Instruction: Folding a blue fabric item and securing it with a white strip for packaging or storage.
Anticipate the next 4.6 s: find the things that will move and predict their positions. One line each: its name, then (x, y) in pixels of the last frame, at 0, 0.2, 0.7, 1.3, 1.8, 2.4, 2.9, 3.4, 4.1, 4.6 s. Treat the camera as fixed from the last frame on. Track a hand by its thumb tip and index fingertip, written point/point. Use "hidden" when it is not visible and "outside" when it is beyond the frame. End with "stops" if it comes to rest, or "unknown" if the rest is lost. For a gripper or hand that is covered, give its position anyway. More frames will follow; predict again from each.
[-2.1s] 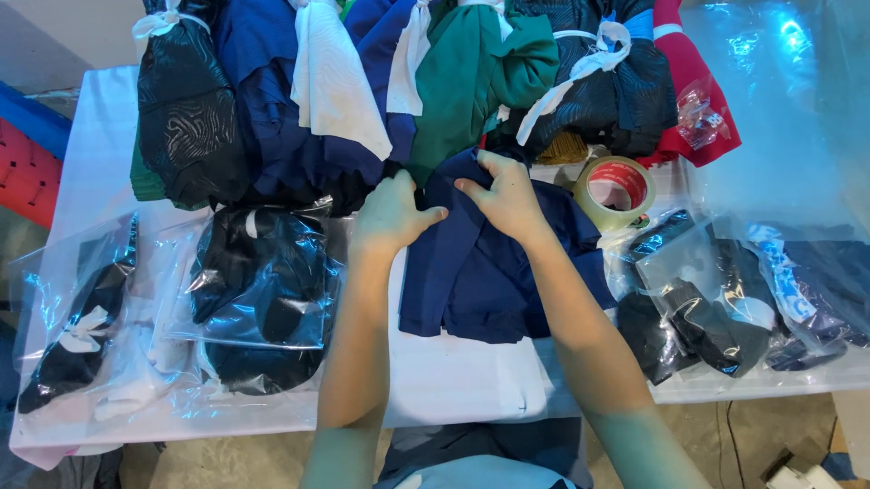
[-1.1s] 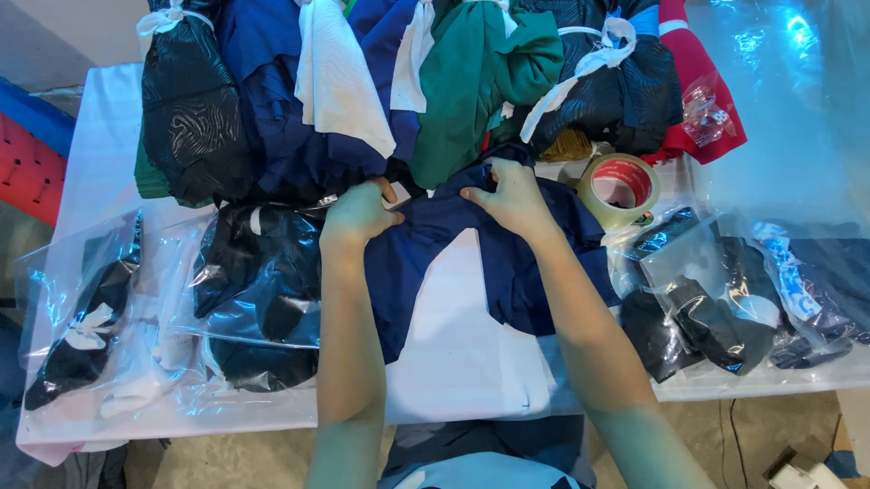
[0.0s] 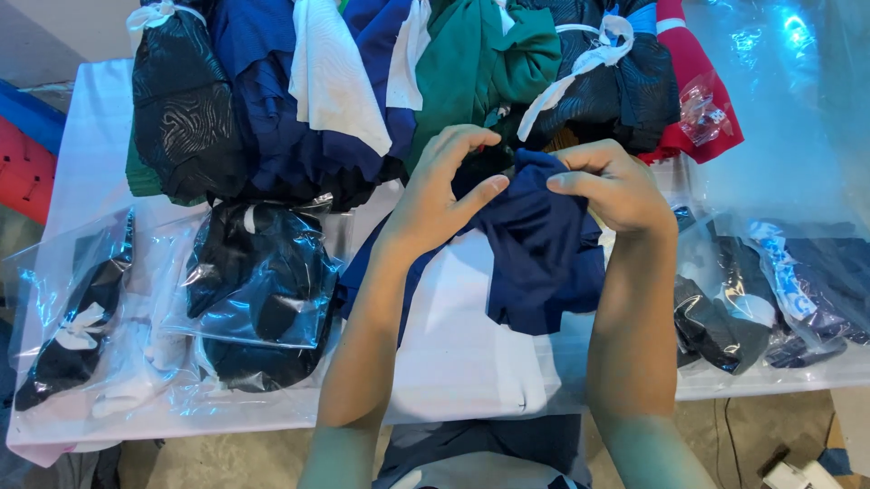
navy blue fabric: (530, 242) (542, 259) (557, 247) (561, 196) (479, 243) (451, 279) (515, 250) (517, 250) (503, 235) (493, 222)
left hand: (505, 179)/(501, 136) (520, 208)/(536, 185) (536, 241)/(509, 235) (428, 221)/(400, 215) (390, 195)/(388, 175) (382, 185)/(382, 175) (496, 189)/(486, 169) (511, 213)/(503, 212) (484, 234)/(515, 180) (454, 208)/(480, 185)
right hand: (547, 177)/(583, 200) (556, 201)/(597, 224) (617, 181)/(624, 205) (704, 148)/(724, 144) (578, 148)/(580, 170) (468, 259)/(454, 252) (547, 188)/(539, 168) (561, 177)/(559, 156) (532, 200)/(521, 196) (545, 172)/(553, 181)

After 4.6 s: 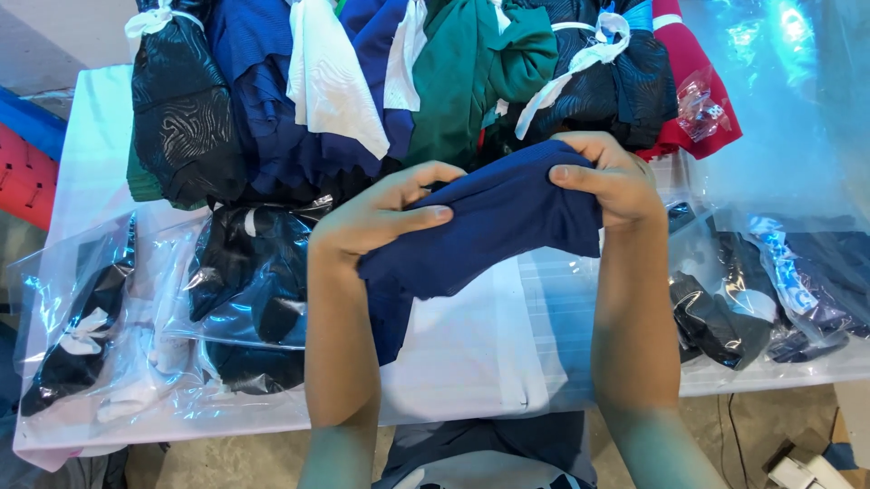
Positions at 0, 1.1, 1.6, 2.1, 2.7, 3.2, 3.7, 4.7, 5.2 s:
navy blue fabric: (489, 220) (472, 226) (405, 246) (433, 227) (461, 175) (482, 181) (516, 215) (519, 219) (507, 205)
left hand: (451, 206)/(477, 183) (440, 231)/(444, 214) (408, 297)/(385, 263) (440, 245)/(413, 230) (480, 136)/(485, 129) (482, 139)/(503, 140) (536, 232)/(535, 149) (540, 179)/(532, 158) (500, 146)/(481, 138)
right hand: (541, 170)/(549, 179) (504, 197)/(500, 204) (455, 227)/(441, 215) (471, 208)/(451, 203) (567, 140)/(543, 145) (494, 169)/(477, 160) (537, 204)/(523, 194) (548, 155)/(509, 155) (532, 102)/(517, 141)

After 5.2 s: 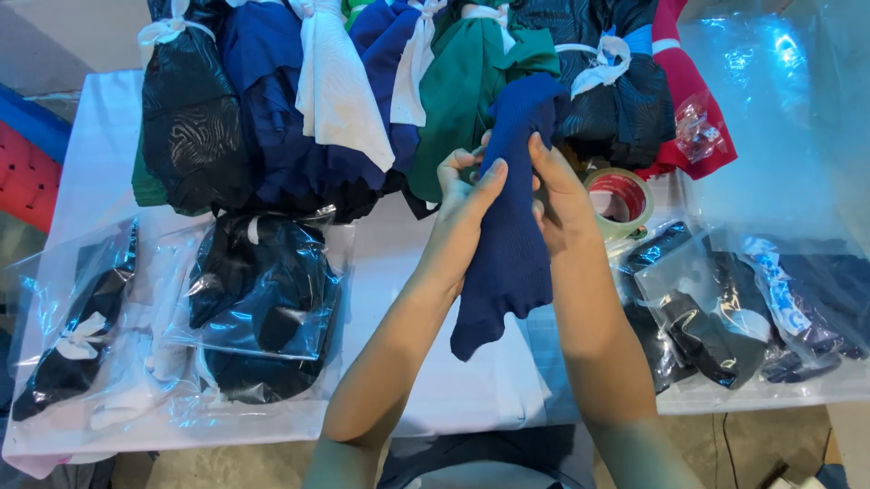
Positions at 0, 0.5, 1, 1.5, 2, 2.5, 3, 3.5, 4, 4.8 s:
navy blue fabric: (510, 224) (460, 211) (469, 223) (492, 260) (475, 240) (476, 220) (476, 221) (475, 217) (473, 225) (475, 230)
white fabric strip: (587, 79) (587, 79) (590, 84) (533, 140) (447, 182) (479, 184) (485, 188) (484, 164) (496, 181) (506, 184)
left hand: (505, 168)/(485, 159) (483, 157)/(497, 150) (493, 173)/(508, 167) (550, 225)/(567, 193) (499, 169)/(517, 141) (462, 164)/(487, 112) (470, 164)/(496, 123) (471, 163)/(476, 108) (440, 158)/(450, 114) (387, 195)/(413, 175)
right hand: (535, 126)/(520, 162) (569, 123)/(564, 118) (587, 111)/(587, 89) (536, 144)/(531, 141) (504, 183)/(486, 182) (512, 169)/(504, 167) (512, 189)/(508, 193) (510, 169)/(509, 173) (522, 197)/(483, 191) (487, 195)/(468, 191)

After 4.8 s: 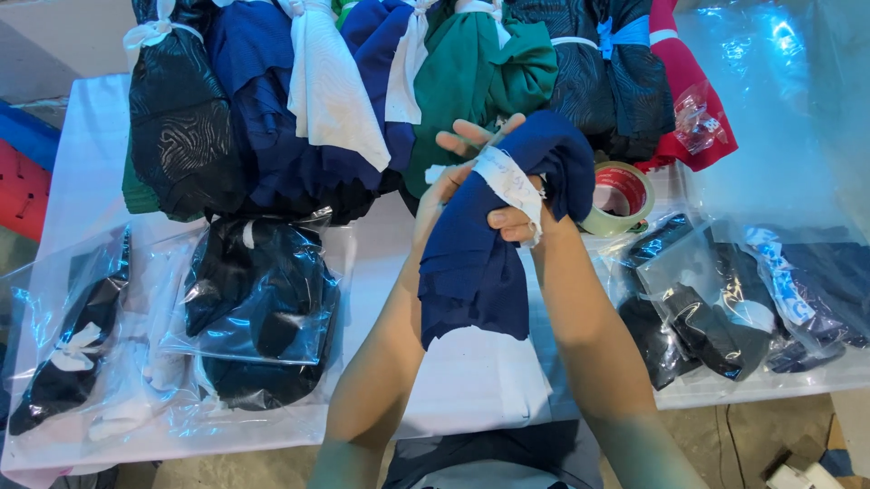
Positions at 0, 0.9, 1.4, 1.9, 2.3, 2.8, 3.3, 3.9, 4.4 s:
navy blue fabric: (476, 228) (465, 214) (466, 208) (485, 211) (476, 209) (465, 198) (503, 208) (482, 174) (477, 182)
white fabric strip: (507, 181) (495, 177) (487, 154) (492, 153) (489, 148) (479, 142) (502, 163) (466, 196) (472, 201)
left hand: (386, 194)/(412, 173) (450, 160)/(502, 162) (439, 144)/(497, 134) (479, 166)/(481, 138) (456, 149)/(469, 124) (440, 159)/(460, 137) (491, 144)/(490, 133) (472, 137)/(464, 118) (475, 181)/(469, 138)
right hand: (488, 192)/(468, 188) (503, 177)/(499, 184) (530, 154)/(538, 199) (511, 165)/(503, 169) (504, 163)/(494, 135) (498, 180)/(505, 176) (512, 166)/(514, 175) (494, 214)/(493, 223) (499, 210)/(506, 223)

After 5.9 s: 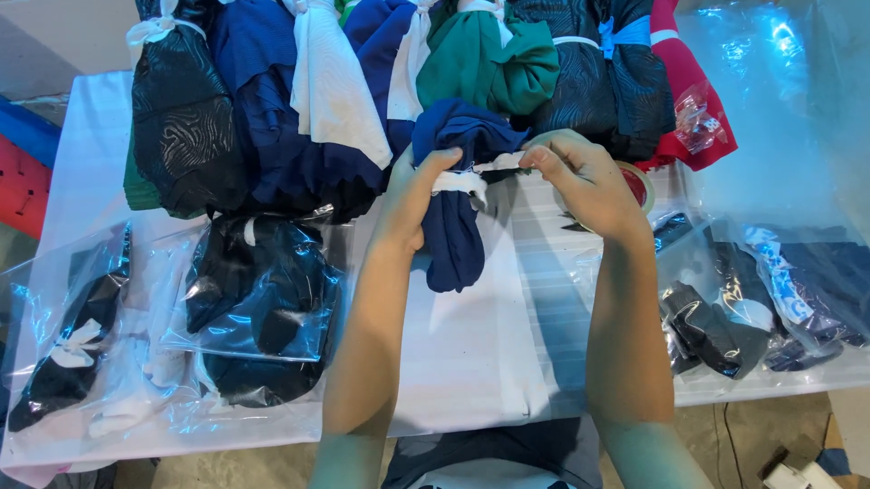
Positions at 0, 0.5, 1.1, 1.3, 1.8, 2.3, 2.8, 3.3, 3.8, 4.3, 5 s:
navy blue fabric: (453, 201) (468, 210) (475, 203) (469, 201) (469, 198) (485, 220) (504, 219) (503, 237) (495, 244) stops
white fabric strip: (462, 182) (475, 194) (485, 186) (477, 187) (461, 184) (481, 206) (494, 199) (485, 206) (485, 202) (489, 192) (498, 177)
left hand: (468, 141)/(447, 110) (483, 166)/(460, 125) (481, 168)/(463, 131) (474, 156)/(449, 119) (462, 147)/(448, 122) (484, 180)/(486, 159) (490, 156)/(477, 148) (487, 213)/(488, 198) (476, 193)/(483, 186) (482, 176)/(474, 181) (498, 175)/(501, 160)
right hand: (527, 141)/(527, 172) (496, 191)/(495, 202) (521, 176)/(528, 195) (524, 182)/(530, 194) (494, 178)/(486, 169) (503, 208)/(515, 218) (526, 196)/(527, 222) (496, 200)/(495, 221) (514, 189)/(517, 202) (500, 209)/(493, 214) (491, 205)/(473, 208)

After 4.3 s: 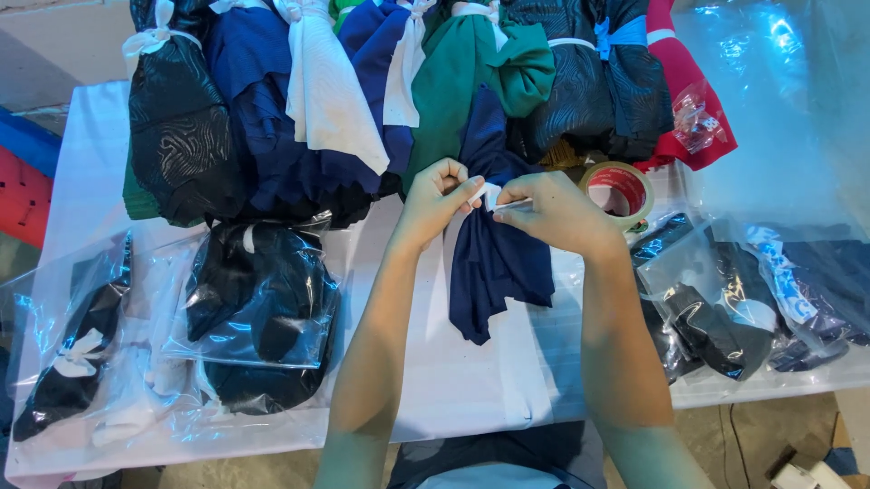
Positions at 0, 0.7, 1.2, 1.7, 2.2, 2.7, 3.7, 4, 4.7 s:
white fabric strip: (487, 194) (494, 178) (492, 186) (483, 208) (478, 210) (466, 198) (465, 202) (465, 198) (461, 209)
left hand: (479, 178)/(471, 183) (495, 177)/(498, 161) (495, 177)/(493, 153) (492, 224)/(475, 189) (480, 206)/(479, 196) (453, 191)/(471, 188) (450, 188)/(468, 190) (455, 181)/(465, 201) (447, 184)/(459, 198)
right hand: (497, 211)/(490, 216) (488, 207)/(470, 211) (490, 205)/(478, 205) (473, 215)/(467, 204) (479, 193)/(497, 228) (492, 208)/(474, 203) (486, 200)/(481, 205) (480, 202)/(475, 208) (470, 214)/(457, 222)

